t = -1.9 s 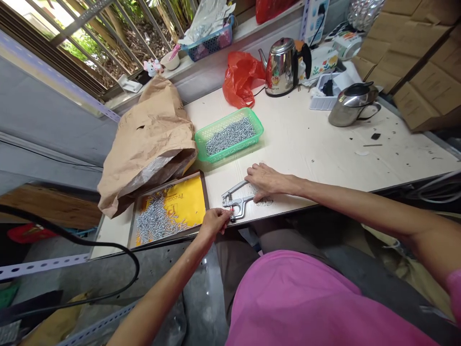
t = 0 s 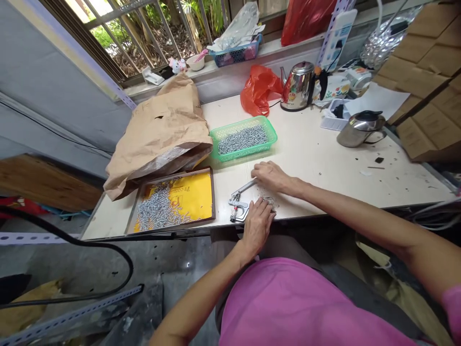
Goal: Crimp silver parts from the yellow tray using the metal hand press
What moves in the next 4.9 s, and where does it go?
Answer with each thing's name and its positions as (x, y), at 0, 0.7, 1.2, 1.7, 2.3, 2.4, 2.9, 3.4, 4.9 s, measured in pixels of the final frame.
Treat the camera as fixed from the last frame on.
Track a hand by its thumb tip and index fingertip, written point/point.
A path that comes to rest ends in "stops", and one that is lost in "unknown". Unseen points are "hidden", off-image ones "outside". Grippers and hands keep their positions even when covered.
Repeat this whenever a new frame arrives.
metal hand press pliers: (241, 203) (241, 206) (244, 200) (244, 200) (244, 200) (244, 200) (244, 200) (244, 200) (247, 195)
small silver part: hidden hidden hidden hidden (187, 208) (188, 209) (191, 205) (190, 204) (242, 210)
left hand: (273, 214)/(276, 208) (270, 211)/(276, 207) (176, 211)/(181, 213) (178, 212)/(180, 214) (193, 210)/(193, 209) (194, 210)/(192, 211) (200, 206)/(194, 211) (194, 203)/(193, 207) (246, 209)/(240, 214)
right hand: (254, 182)/(254, 183) (221, 167)/(221, 170) (246, 165)/(245, 163) (234, 193)/(233, 195) (188, 206)/(188, 208) (190, 206)/(189, 209) (193, 204)/(190, 207) (197, 199)/(190, 198) (270, 196)/(267, 199)

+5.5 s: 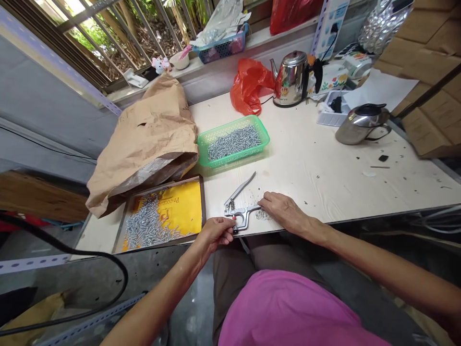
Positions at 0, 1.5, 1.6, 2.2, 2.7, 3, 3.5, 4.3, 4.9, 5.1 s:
metal hand press pliers: (241, 207) (240, 209) (240, 209) (253, 208) (255, 206) (255, 205) (236, 208) (244, 214) (240, 213) (240, 213)
small silver part: (235, 223) (236, 226) (236, 227) hidden hidden hidden hidden hidden (223, 141) hidden
left hand: (239, 222)/(232, 227) (241, 223)/(235, 230) (242, 223)/(235, 231) (259, 219)/(249, 199) (259, 210)/(251, 206) (259, 207)/(253, 205) (254, 217)/(259, 209) (264, 244)/(267, 241) (166, 223)/(170, 225) (166, 221)/(170, 223)
right hand: (265, 206)/(264, 209) (260, 212)/(252, 190) (260, 212)/(254, 191) (262, 211)/(253, 200) (260, 204)/(263, 206) (258, 203)/(265, 206) (256, 201)/(254, 195) (225, 223)/(230, 225) (223, 144)/(222, 139) (235, 165)/(233, 160)

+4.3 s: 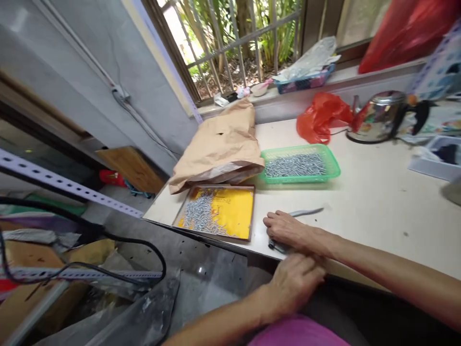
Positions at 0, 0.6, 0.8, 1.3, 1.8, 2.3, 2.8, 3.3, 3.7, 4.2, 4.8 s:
metal hand press pliers: (294, 232) (289, 229) (289, 229) (287, 223) (290, 222) (293, 223) (292, 224) (290, 224) (292, 226) (308, 226) (307, 224)
small silver part: hidden hidden hidden (275, 227) (280, 231) (281, 234) (282, 238) (282, 238) (281, 235) hidden hidden
left hand: (315, 272)/(317, 270) (215, 212)/(216, 215) (217, 210)/(218, 213) (276, 226)/(273, 230) (285, 231)/(276, 236) (289, 237)/(279, 242) (289, 239)/(278, 243) (290, 239)/(277, 244) (285, 235)/(280, 236) (305, 236)/(307, 220) (307, 234)/(309, 222)
right hand: (270, 233)/(274, 237) (291, 158)/(290, 154) (298, 180)/(294, 175) (310, 241)/(310, 240) (318, 235)/(316, 240) (320, 236)/(317, 240) (316, 238)/(314, 233) (313, 238)/(303, 210) (316, 236)/(306, 219) (316, 236)/(314, 222) (313, 230)/(314, 221)

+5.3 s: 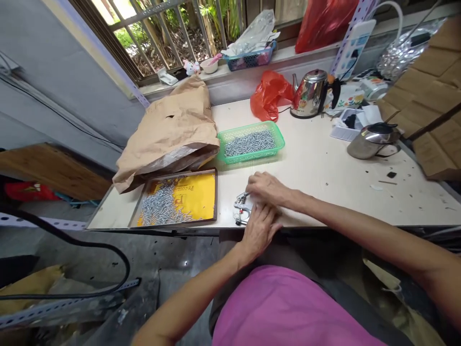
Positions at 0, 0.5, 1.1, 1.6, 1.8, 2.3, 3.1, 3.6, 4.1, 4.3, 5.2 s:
metal hand press pliers: (244, 208) (253, 206) (249, 208) (252, 203) (253, 200) (253, 200) (252, 203) (266, 197) (268, 200) (268, 199) (253, 207)
small silver part: hidden hidden hidden (225, 206) (243, 210) (245, 214) (245, 216) hidden hidden hidden hidden
left hand: (281, 226)/(279, 210) (261, 226)/(263, 217) (181, 212)/(184, 216) (224, 205)/(222, 209) (246, 208)/(241, 215) (249, 213)/(241, 220) (246, 215)/(241, 223) (263, 208)/(263, 189) (267, 203)/(265, 200) (267, 204)/(266, 200) (283, 242)/(282, 231)
right hand: (253, 196)/(252, 196) (228, 191)/(227, 195) (254, 191)/(250, 189) (268, 208)/(269, 211) (269, 204)/(270, 207) (269, 207)/(267, 203) (266, 208)/(258, 189) (273, 211)/(265, 188) (272, 201)/(274, 200) (272, 202)/(273, 197) (239, 215)/(242, 218)

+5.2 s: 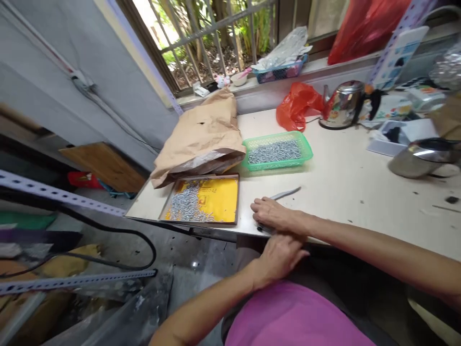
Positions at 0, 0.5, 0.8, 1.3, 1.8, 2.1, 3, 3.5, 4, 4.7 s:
metal hand press pliers: (275, 213) (273, 213) (273, 213) (274, 207) (276, 206) (276, 205) (278, 205) (277, 208) (277, 208) (282, 206)
small silver part: hidden hidden hidden (260, 212) (266, 215) (265, 217) (265, 220) (266, 222) (265, 221) hidden
left hand: (306, 254)/(305, 242) (208, 212)/(210, 214) (208, 213)/(210, 218) (261, 212)/(256, 216) (272, 214)/(263, 220) (271, 215)/(261, 222) (270, 220)/(263, 223) (271, 222)/(263, 226) (271, 222)/(262, 226) (277, 217)/(275, 209)
right hand: (259, 219)/(262, 223) (270, 152)/(267, 150) (278, 190)/(274, 187) (292, 213)/(293, 217) (291, 212)/(291, 215) (292, 212)/(290, 214) (293, 215)/(290, 214) (292, 222)/(280, 189) (291, 218)/(287, 195) (290, 216)/(290, 203)

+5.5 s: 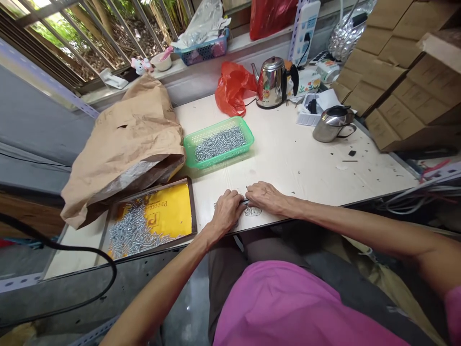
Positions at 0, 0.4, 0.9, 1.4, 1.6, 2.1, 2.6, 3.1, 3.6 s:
metal hand press pliers: (245, 202) (230, 210) (230, 214) (223, 224) stops
small silver part: hidden hidden hidden (196, 208) (201, 149) hidden hidden hidden hidden
small silver part: hidden hidden hidden hidden hidden hidden (170, 218) (164, 229) (166, 227)
left hand: (245, 206)/(243, 203) (256, 221)/(256, 208) (266, 234)/(263, 221) (143, 232)/(149, 231) (138, 226)/(141, 232) (144, 227)/(145, 227) (171, 222)/(170, 223) (171, 229)/(167, 231) (171, 230)/(167, 232)
right hand: (249, 203)/(252, 201) (250, 189)/(250, 188) (223, 224)/(228, 225) (199, 207)/(199, 210) (202, 155)/(200, 152) (228, 191)/(226, 189) (168, 219)/(171, 217) (168, 225)/(165, 230) (170, 222)/(165, 226)

